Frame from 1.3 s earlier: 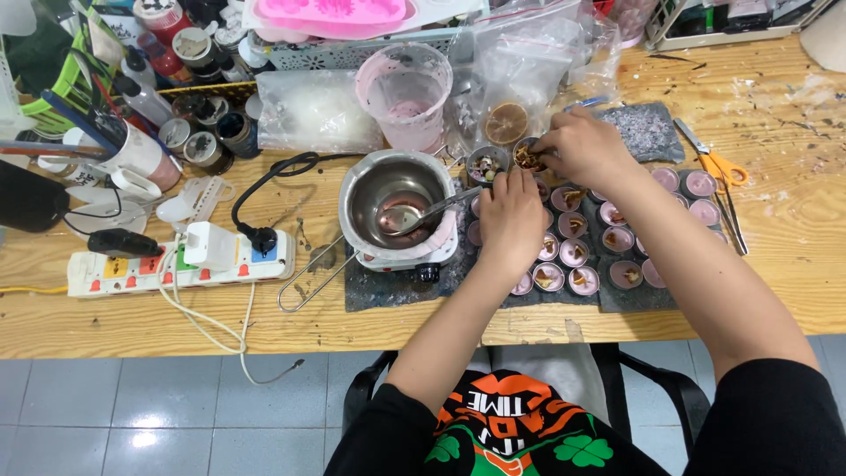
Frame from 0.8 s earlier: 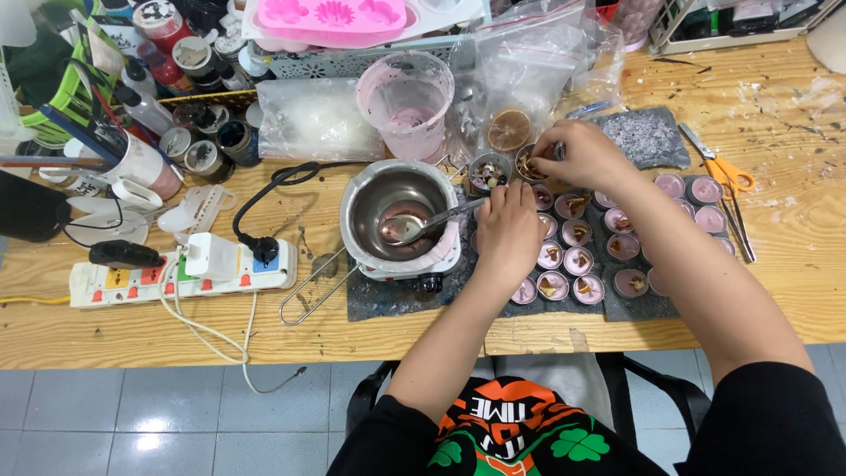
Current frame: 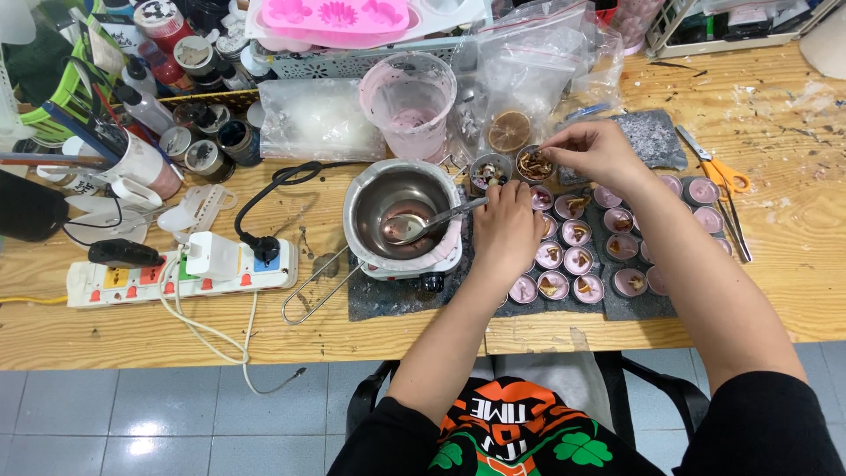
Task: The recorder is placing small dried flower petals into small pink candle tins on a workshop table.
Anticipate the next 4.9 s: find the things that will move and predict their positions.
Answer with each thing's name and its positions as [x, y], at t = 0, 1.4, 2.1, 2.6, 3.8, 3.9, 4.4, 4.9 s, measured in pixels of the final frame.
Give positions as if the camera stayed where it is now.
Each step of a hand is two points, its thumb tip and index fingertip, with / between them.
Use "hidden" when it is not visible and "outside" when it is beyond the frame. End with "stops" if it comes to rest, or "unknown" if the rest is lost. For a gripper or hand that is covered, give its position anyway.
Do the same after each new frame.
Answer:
small dried brown petal: [537, 152] [709, 232] [636, 182] [622, 182] [630, 194] [630, 194] hidden hidden
left hand: [539, 215]/[523, 185] [555, 244]/[557, 225] [610, 189]/[609, 186] [606, 189]/[606, 184] [592, 184]/[589, 173] [549, 173]/[544, 158] [524, 191]/[526, 170] [529, 191]/[528, 170]
right hand: [548, 155]/[544, 148] [715, 236]/[717, 228] [643, 188]/[645, 183] [628, 190]/[632, 181] [665, 191]/[657, 177] [662, 187]/[659, 169] [554, 179]/[546, 170] [551, 164]/[548, 154]

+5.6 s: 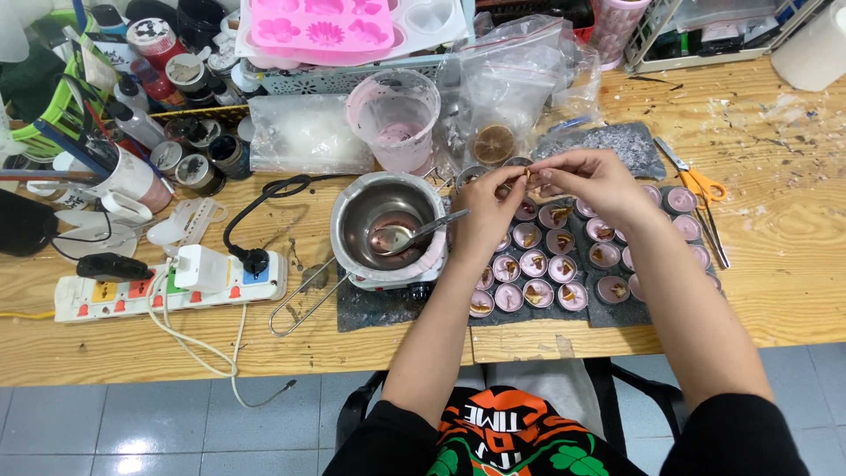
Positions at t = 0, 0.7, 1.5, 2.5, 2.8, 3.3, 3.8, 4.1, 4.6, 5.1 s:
thin dried petal fragment: [529, 172] [543, 180] [504, 172] hidden hidden hidden hidden hidden hidden hidden
left hand: [525, 182]/[523, 170] [522, 188]/[518, 182] [506, 181]/[501, 174] [498, 184]/[499, 176] [502, 182]/[498, 170] [503, 192]/[504, 179] stops
right hand: [547, 176]/[535, 168] [561, 182]/[558, 171] [512, 180]/[504, 169] [525, 171]/[523, 164] [531, 173]/[524, 166] [535, 175]/[527, 164] [520, 187]/[518, 177] [518, 193]/[511, 182] [527, 170]/[525, 165] [532, 182]/[526, 172]

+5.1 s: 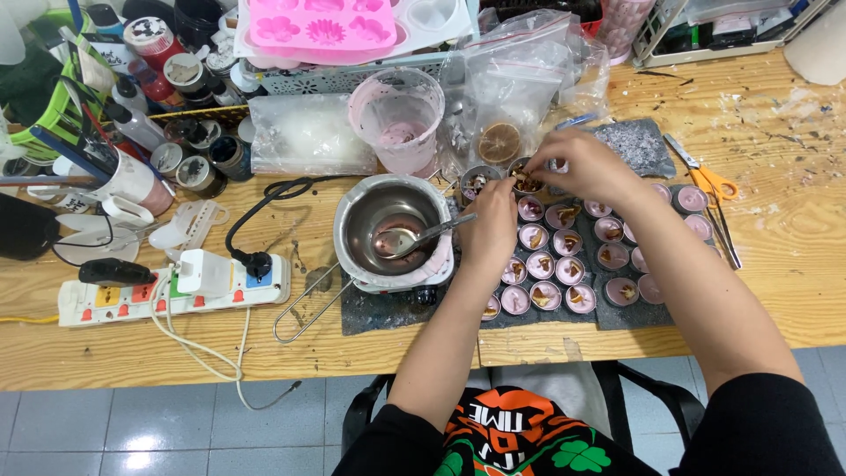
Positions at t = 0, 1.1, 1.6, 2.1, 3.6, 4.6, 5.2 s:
dark red dried petal: hidden hidden [521, 177] [541, 182] [683, 219] [529, 310] [526, 315]
left hand: [510, 196]/[511, 181] [510, 201]/[511, 183] [510, 195]/[509, 179] [535, 190]/[533, 181] [547, 312]/[547, 290] [523, 310]/[519, 301] [523, 309]/[519, 299]
right hand: [537, 179]/[531, 169] [526, 183]/[525, 175] [530, 185]/[531, 172] [550, 192]/[543, 179] [696, 227]/[705, 220] [547, 325]/[541, 314] [557, 336]/[539, 321]

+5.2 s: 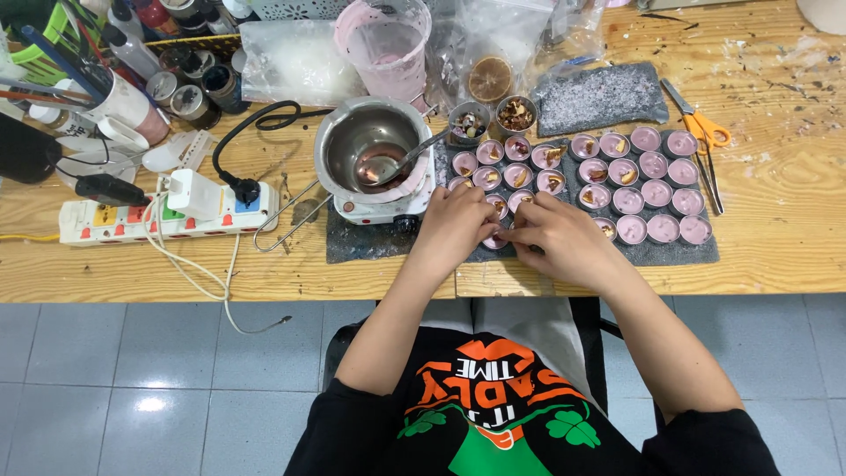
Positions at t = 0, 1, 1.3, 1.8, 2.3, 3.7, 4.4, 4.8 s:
left hand: [493, 232]/[490, 223] [496, 232]/[493, 223] [499, 208]/[494, 187] [490, 157]/[493, 124] [498, 148]/[494, 122] [502, 152]/[498, 124] [506, 154]/[506, 120] [506, 155]/[508, 122]
right hand: [520, 253]/[504, 238] [521, 248]/[508, 237] [536, 219]/[526, 204] [520, 127]/[510, 112] [514, 113]/[515, 102] [527, 104]/[522, 93] [529, 103]/[526, 94] [534, 106]/[523, 102]

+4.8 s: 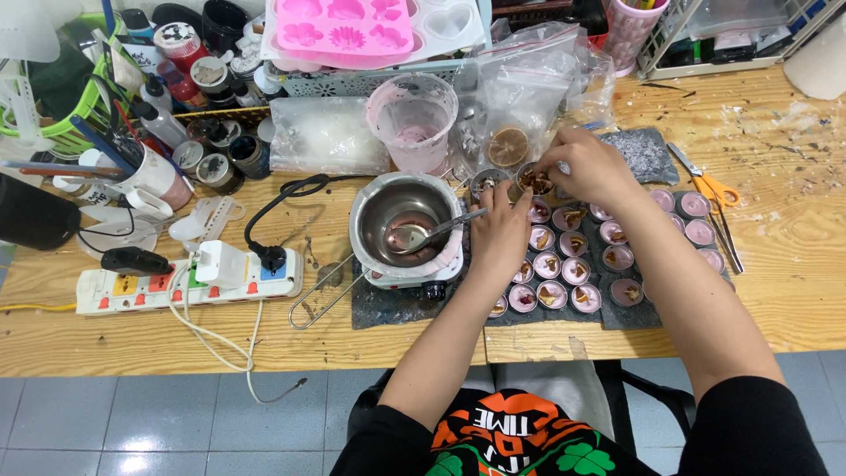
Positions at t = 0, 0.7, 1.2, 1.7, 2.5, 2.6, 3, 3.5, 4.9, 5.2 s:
small reddish dried petal: hidden hidden hidden hidden hidden hidden hidden [545, 170] [678, 239] [684, 259]
left hand: [526, 221]/[527, 190] [526, 223]/[528, 190] [528, 223]/[528, 191] [529, 222]/[527, 191] [532, 224]/[524, 191] [531, 224]/[525, 190] [530, 223]/[524, 191] [536, 212]/[525, 183] [647, 249]/[646, 238] [656, 266]/[655, 257]
right hand: [551, 176]/[541, 172] [551, 181]/[552, 175] [554, 179]/[549, 170] [539, 178]/[538, 167] [550, 178]/[543, 169] [549, 181]/[540, 170] [546, 180]/[546, 169] [552, 176]/[552, 166] [680, 247]/[688, 238] [693, 268]/[695, 260]

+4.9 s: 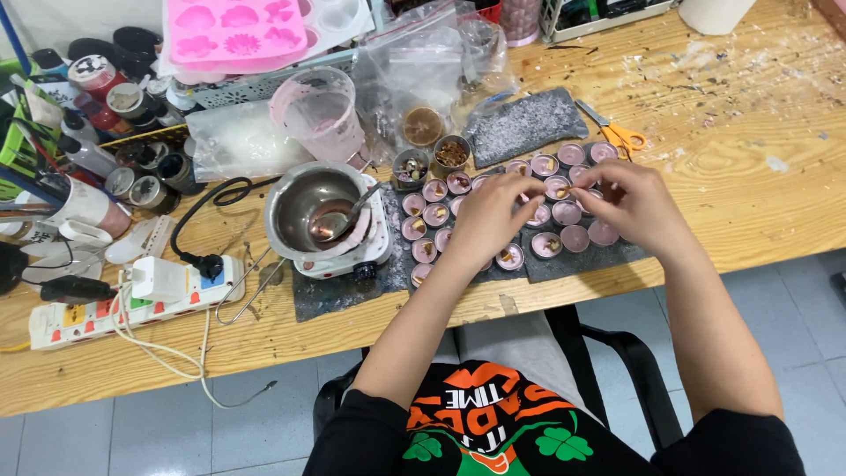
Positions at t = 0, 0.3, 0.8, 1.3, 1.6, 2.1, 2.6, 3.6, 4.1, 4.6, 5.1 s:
small reddish dried petal: [571, 189] [587, 208] [579, 207] [575, 211] [573, 211] [543, 215] [543, 215] hidden hidden hidden hidden
left hand: [542, 203]/[542, 194] [566, 219]/[564, 211] [569, 214]/[565, 209] [562, 213]/[566, 205] [555, 212]/[559, 198] [463, 176]/[458, 161] [456, 188]/[448, 159] [456, 195]/[448, 162] [456, 195]/[448, 163] [455, 193]/[447, 164] [454, 183]/[441, 155]
right hand: [574, 197]/[581, 187] [596, 215]/[597, 208] [590, 219]/[595, 209] [586, 227]/[580, 214] [586, 226]/[579, 214] [584, 222]/[575, 200] [477, 161]/[472, 154] [471, 151]/[470, 142] [461, 164]/[468, 153] [460, 164]/[466, 155] [468, 152]/[461, 143]

